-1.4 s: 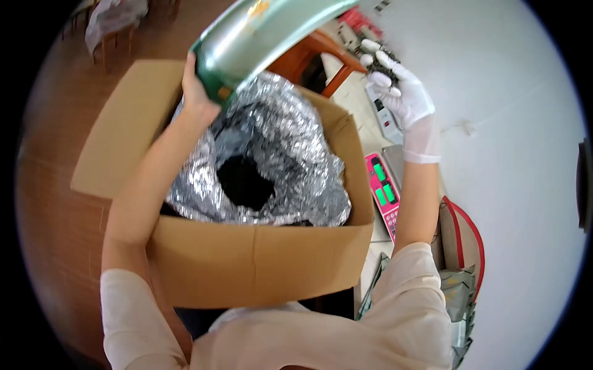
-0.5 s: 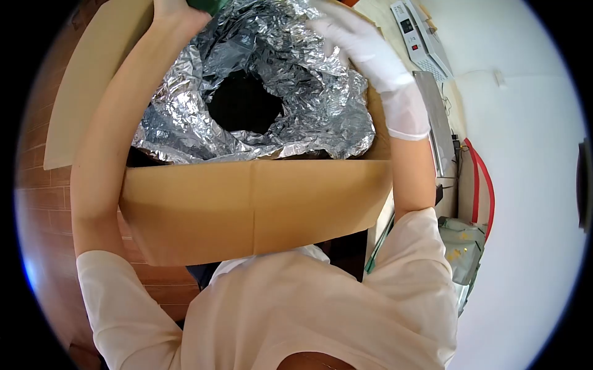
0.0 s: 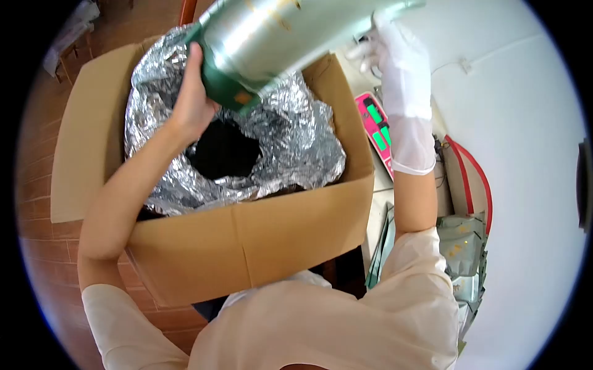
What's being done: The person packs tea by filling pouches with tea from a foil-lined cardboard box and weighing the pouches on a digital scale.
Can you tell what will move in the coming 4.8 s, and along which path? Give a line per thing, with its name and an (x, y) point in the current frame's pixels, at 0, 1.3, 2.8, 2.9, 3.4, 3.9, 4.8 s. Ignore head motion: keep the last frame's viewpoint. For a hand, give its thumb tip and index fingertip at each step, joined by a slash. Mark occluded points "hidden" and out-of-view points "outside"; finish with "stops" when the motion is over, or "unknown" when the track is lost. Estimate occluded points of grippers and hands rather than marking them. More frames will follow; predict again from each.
green tea pouch with gold lettering: (280, 39) (447, 121) stops
crinkled silver foil liner: (232, 134) (232, 134) (251, 137) (250, 136) (260, 137) (252, 125) (275, 115)
left hand: (194, 42)/(228, 46) (246, 113)/(248, 108) (260, 135)/(251, 134) (272, 153)/(266, 141) (260, 190)/(275, 178) (249, 205)/(267, 192) (258, 204)/(262, 200)
right hand: (378, 15)/(359, 17) (469, 122)/(464, 125) (345, 64)/(343, 59) (332, 69)/(323, 70) (379, 131)/(379, 131) (419, 77)/(402, 63) (440, 109)/(430, 91)

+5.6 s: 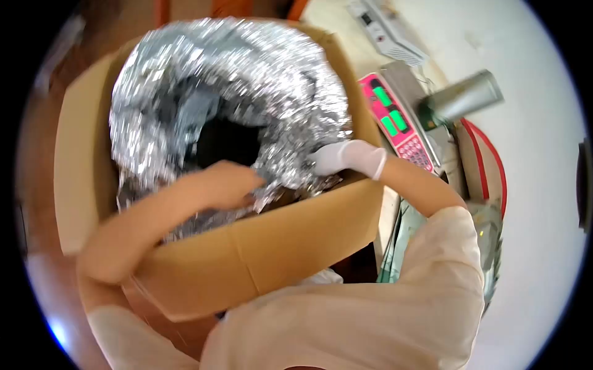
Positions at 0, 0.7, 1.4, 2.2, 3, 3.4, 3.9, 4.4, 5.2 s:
green tea pouch with gold lettering: (460, 100) (454, 99) (260, 72) (257, 130) (244, 145) (249, 152) (242, 137) (250, 114) (253, 129)
left hand: (248, 201)/(256, 186) (249, 126)/(258, 118) (245, 14)/outside (252, 102)/(245, 69) (243, 115)/(226, 107) (245, 125)/(236, 112) (224, 105)/(206, 98) (235, 77)/(219, 41) (250, 111)/(243, 73)
right hand: (315, 173)/(312, 165) (484, 86)/(483, 94) (357, 16)/(344, 9) (278, 94)/(272, 93) (267, 108)/(269, 107) (258, 120)/(276, 114) (277, 103)/(280, 102) (303, 62)/(303, 68) (279, 93)/(285, 95)

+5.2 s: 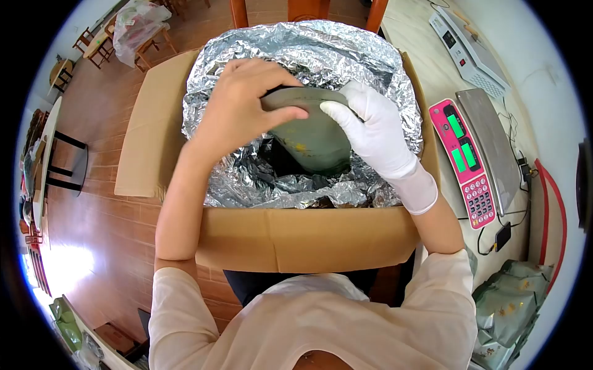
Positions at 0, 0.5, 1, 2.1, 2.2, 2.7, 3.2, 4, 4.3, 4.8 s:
green tea pouch with gold lettering: (310, 137) (301, 144) (304, 142) (307, 138) (308, 138) (317, 149) (312, 144) (301, 155) stops
left hand: (299, 121)/(294, 85) (285, 122)/(272, 113) (289, 120)/(274, 113) (299, 113)/(291, 108) (301, 111)/(291, 106) (314, 112)/(308, 110) (297, 110)/(295, 104) (293, 128)/(287, 125) (299, 136)/(296, 132) (302, 133)/(297, 129)
right hand: (326, 107)/(335, 109) (312, 122)/(319, 118) (322, 115)/(328, 112) (329, 117)/(342, 119) (332, 118)/(344, 117) (328, 117)/(334, 112) (327, 120)/(334, 115) (314, 134)/(325, 131) (313, 142)/(324, 140) (318, 140)/(326, 136)

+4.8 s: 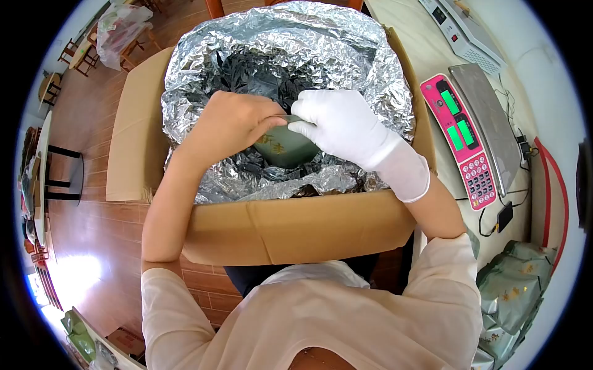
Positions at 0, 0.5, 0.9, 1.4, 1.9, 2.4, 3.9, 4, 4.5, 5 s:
green tea pouch with gold lettering: (285, 144) (287, 139) (288, 122) (276, 92) (330, 125) (531, 269) (523, 274) stops
green tea pouch with gold lettering: hidden hidden hidden hidden (450, 286) (450, 286) (495, 306) (467, 317) (181, 2) (232, 17)
left hand: (279, 120)/(275, 115) (274, 118)/(272, 111) (250, 94)/(250, 89) (210, 64)/(209, 51) (181, 50)/(189, 42) (288, 120)/(292, 120) (274, 121)/(273, 55) (244, 147)/(232, 34) (166, 58)/(196, 48) (225, 63)/(245, 58)
right hand: (298, 125)/(306, 120) (289, 119)/(301, 111) (302, 95)/(324, 101) (326, 62)/(330, 63) (376, 85)/(377, 84) unknown

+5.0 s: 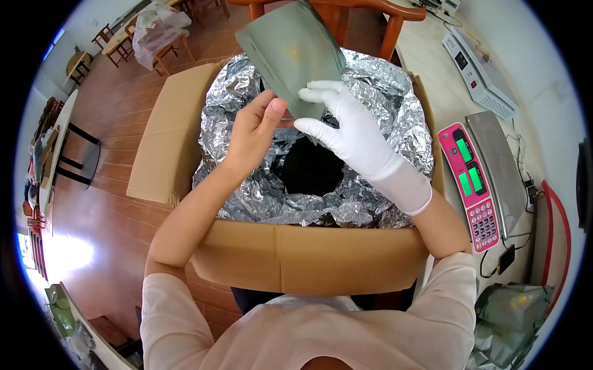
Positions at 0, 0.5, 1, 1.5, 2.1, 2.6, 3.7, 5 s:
green tea pouch with gold lettering: (292, 57) (298, 58) (303, 64) (328, 58) (326, 63) (356, 42) (481, 134) (528, 116)
left hand: (279, 97)/(293, 94) (286, 105)/(296, 106) (279, 113)/(281, 115) (270, 102)/(271, 100) (275, 97)/(286, 70) (310, 71)/(313, 32) (446, 248)/(478, 235) (460, 203)/(486, 127)
right hand: (301, 128)/(309, 95) (301, 124)/(318, 97) (309, 128)/(318, 127) (310, 126)/(319, 123) (359, 88)/(359, 65) (339, 102)/(328, 81) (437, 143)/(436, 129) (447, 141)/(446, 126)

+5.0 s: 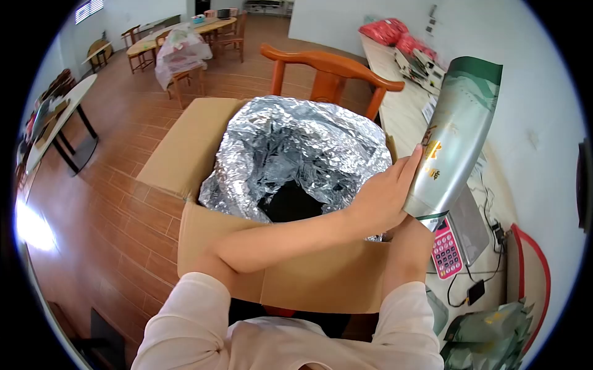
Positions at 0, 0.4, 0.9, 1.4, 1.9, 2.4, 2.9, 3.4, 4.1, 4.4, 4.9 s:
green tea pouch with gold lettering: (454, 139) (456, 139) (356, 71) (283, 178) (271, 161) (273, 155) (265, 162) (276, 172) (273, 169) (277, 165) (277, 174)
left hand: (410, 204)/(418, 146) (405, 208)/(405, 196) (328, 139)/(337, 96) (275, 147)/(280, 143) (265, 140)/(264, 142) (255, 144)/(259, 140) (260, 141)/(264, 140) (265, 162)/(271, 157) (259, 162)/(261, 160) (268, 159)/(271, 161) (264, 171)/(270, 165)
right hand: (406, 177)/(406, 167) (404, 167)/(403, 152) (316, 132)/(309, 114) (336, 186)/(331, 163) (277, 216)/(289, 203) (260, 234)/(260, 231) (273, 217)/(273, 212) (319, 238)/(322, 236) (290, 230)/(279, 199) (292, 231)/(282, 208) (284, 210)/(283, 204)

